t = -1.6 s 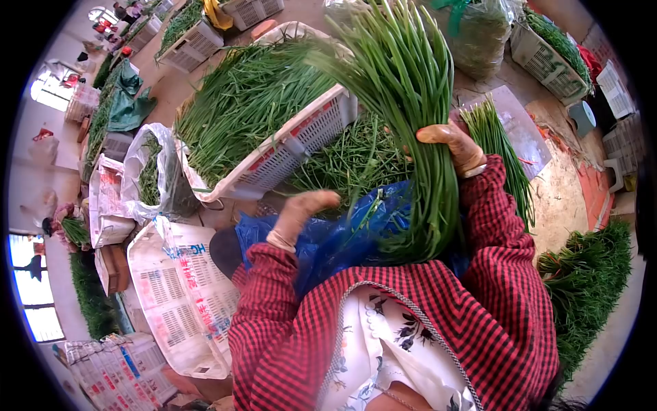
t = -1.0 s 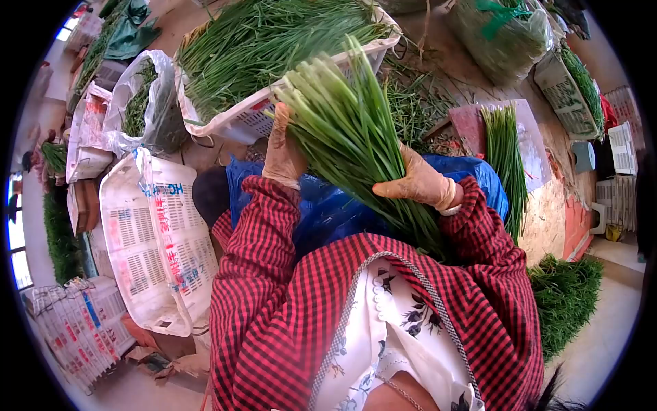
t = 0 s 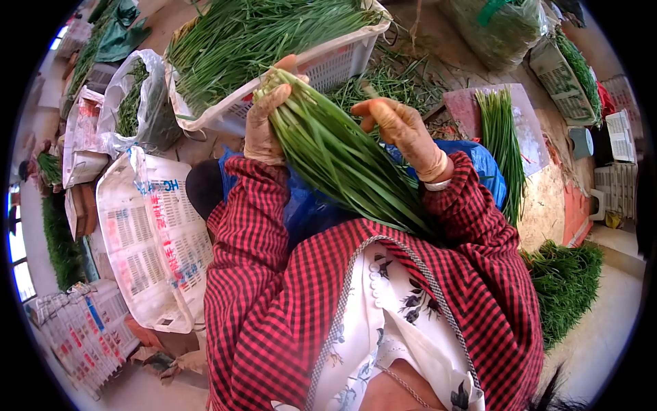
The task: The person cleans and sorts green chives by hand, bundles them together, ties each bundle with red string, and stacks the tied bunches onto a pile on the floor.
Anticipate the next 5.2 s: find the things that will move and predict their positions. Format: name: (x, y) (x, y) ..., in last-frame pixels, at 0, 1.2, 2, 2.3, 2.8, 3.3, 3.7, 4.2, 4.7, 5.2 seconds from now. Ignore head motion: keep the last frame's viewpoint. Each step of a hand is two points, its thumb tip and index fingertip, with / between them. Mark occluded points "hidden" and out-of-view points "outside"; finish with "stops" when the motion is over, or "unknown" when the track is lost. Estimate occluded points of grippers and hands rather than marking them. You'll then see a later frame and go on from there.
bunch of green chives: (334, 149) (263, 114) (273, 113) (266, 124) (273, 140) (278, 134) (288, 112) (271, 130) (256, 138) outside
left hand: (283, 90)/(290, 61) (147, 123)/(150, 117) (166, 141)/(172, 133) (159, 137)/(164, 136) (187, 113)/(171, 104) (186, 101)/(175, 94) (168, 104)/(171, 100) (139, 142)/(134, 126) (112, 175)/(106, 162) outside
right hand: (375, 106)/(357, 113) (434, 120)/(433, 109) (343, 100)/(333, 90) (346, 129)/(330, 97) (399, 104)/(382, 98) (453, 78)/(446, 61) (340, 174)/(323, 166) (342, 172)/(343, 149) (391, 165)/(389, 152) (400, 159)/(397, 146)

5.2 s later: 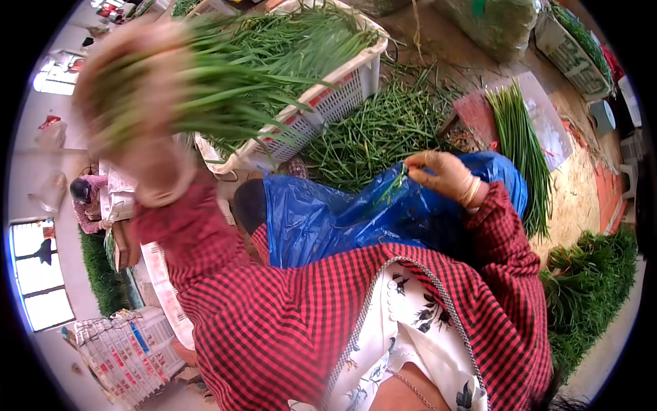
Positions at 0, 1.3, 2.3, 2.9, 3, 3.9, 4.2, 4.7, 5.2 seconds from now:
bunch of green chives: (210, 82) (326, 134) (322, 122) (288, 100) (300, 73) (345, 168) (320, 175) (305, 179) (294, 185)
left hand: (128, 86)/(150, 46) (391, 202)/(388, 202) (388, 187)/(388, 184) (300, 36)/outside (296, 3)/outside (287, 105)/(314, 31) (267, 101)/(283, 64) (207, 163)/(214, 154) (210, 162)/(207, 153)
right hand: (412, 177)/(409, 163) (337, 133)/(346, 131) (370, 110)/(368, 114) (325, 170)/(330, 40) (299, 136)/(319, 9) (347, 149)/(310, 149) (319, 161)/(299, 147) (372, 128)/(364, 108) (310, 173)/(311, 163)

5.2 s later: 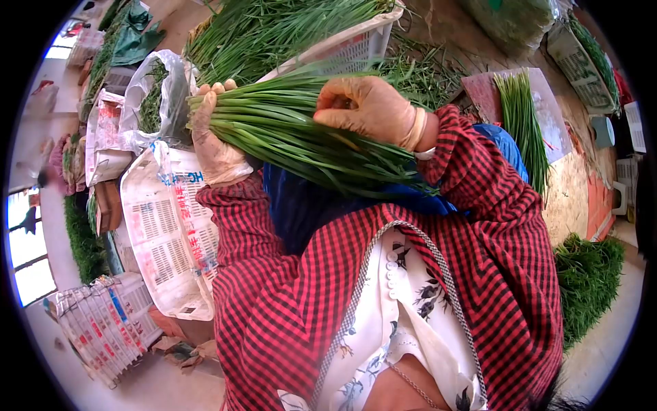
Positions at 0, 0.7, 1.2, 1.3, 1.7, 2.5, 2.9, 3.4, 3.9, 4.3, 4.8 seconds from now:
bunch of green chives: (298, 132) (315, 123) (328, 124) (342, 123) (336, 112) (293, 122) (293, 121) (279, 127) (276, 111) (282, 125) (278, 140)
left hand: (208, 98)/(207, 89) (234, 69)/(227, 56) (276, 64)/(268, 51) (288, 52)/(282, 39) (279, 44)/(276, 37) (173, 136)/(175, 129) (171, 133)/(178, 124) (156, 154)/(161, 140) (175, 171)/(181, 150) (175, 165)/(183, 144) (168, 176)/(173, 158)
right hand: (320, 117)/(321, 109) (334, 94)/(328, 85) (387, 29)/(389, 13) (340, 80)/(347, 52) (356, 36)/(350, 32) (397, 56)/(390, 44) (360, 87)/(358, 78) (452, 55)/(452, 44) (417, 63)/(403, 58) (364, 87)/(361, 71) (407, 103)/(401, 89)

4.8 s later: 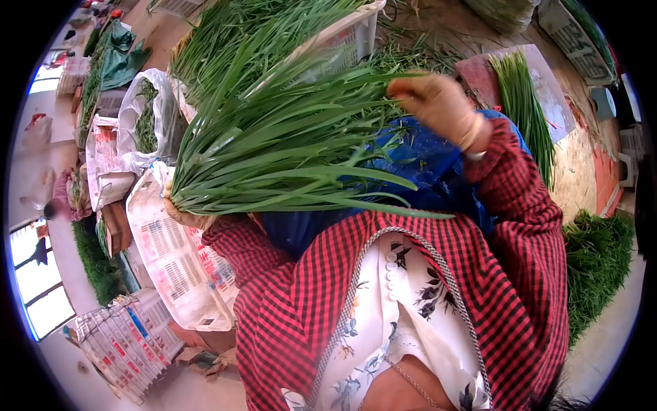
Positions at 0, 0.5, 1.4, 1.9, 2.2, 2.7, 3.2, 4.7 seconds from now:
bunch of green chives: (272, 149) (273, 154) (281, 155) (284, 148) (278, 146) (274, 149) (280, 149) (270, 124)
left hand: (168, 200)/(170, 182) (162, 198)/(164, 181) (175, 187)/(159, 191) (187, 199)/(168, 193) (184, 204)/(166, 192) (177, 204)/(168, 190) (184, 205)/(165, 200) (187, 183)/(185, 177)
right hand: (397, 100)/(390, 85) (347, 101)/(345, 81) (350, 91)/(346, 93) (369, 140)/(368, 140) (346, 138)/(351, 144) (354, 138)/(361, 142) (399, 106)/(394, 109) (399, 91)/(388, 83)

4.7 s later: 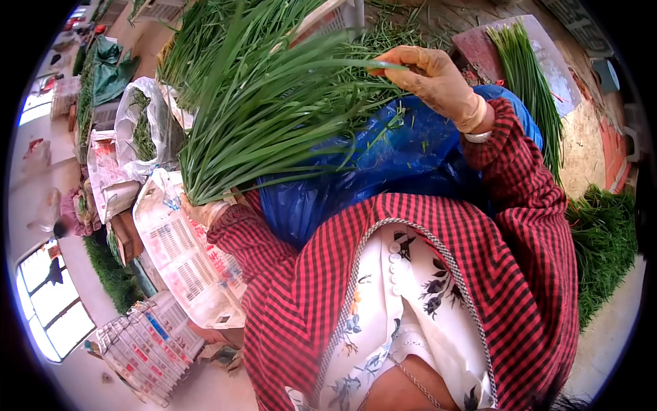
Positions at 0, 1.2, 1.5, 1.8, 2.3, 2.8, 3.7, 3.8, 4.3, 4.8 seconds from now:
bunch of green chives: (262, 118) (249, 110) (253, 133) (226, 138) (305, 139) (335, 44) (270, 129) (270, 136) (300, 135) (343, 97)
left hand: (186, 188)/(183, 183) (166, 183)/(167, 172) (136, 181)/(144, 172) (108, 179)/(112, 168) (232, 70)/(232, 38) (229, 20)/(206, 7) (137, 187)/(122, 174) (146, 178)/(126, 160) (174, 151)/(151, 117) (260, 23)/outside
right hand: (387, 73)/(374, 64) (303, 124)/(299, 113) (350, 129)/(346, 127) (402, 56)/(398, 35) (260, 157)/(227, 113) (264, 86)/(248, 4) (397, 51)/(382, 36) (340, 75)/(325, 55) (355, 62)/(347, 51) (412, 63)/outside

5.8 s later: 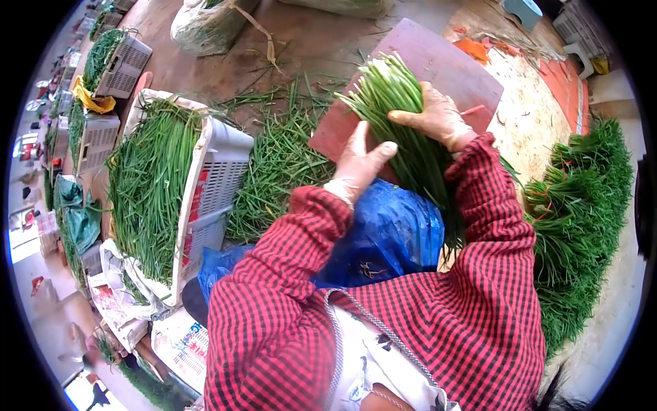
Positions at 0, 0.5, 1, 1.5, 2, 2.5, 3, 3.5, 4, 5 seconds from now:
bunch of green chives: (409, 134) (401, 123) (418, 132) (418, 108) stops
bunch of green chives: hidden hidden hidden hidden (168, 133) (156, 159) (128, 245) (147, 294) (267, 214) (260, 212)
left hand: (393, 146)/(367, 119) (383, 134)/(372, 120) (348, 125)/(348, 108) (165, 157)/(149, 157) (184, 139)/(167, 137) (150, 153)/(146, 148) (146, 237)/(131, 221) (122, 297)/(116, 275) (244, 216)/(271, 195) (243, 207)/(262, 200)
right hand: (395, 116)/(418, 86) (402, 101)/(410, 81) (417, 97)/(419, 83) (255, 139)/(244, 119) (227, 184)/(221, 172) (152, 151)/(163, 124) (126, 258)/(109, 237) (186, 319)/(139, 257) (280, 229)/(265, 183) (285, 234)/(274, 194)

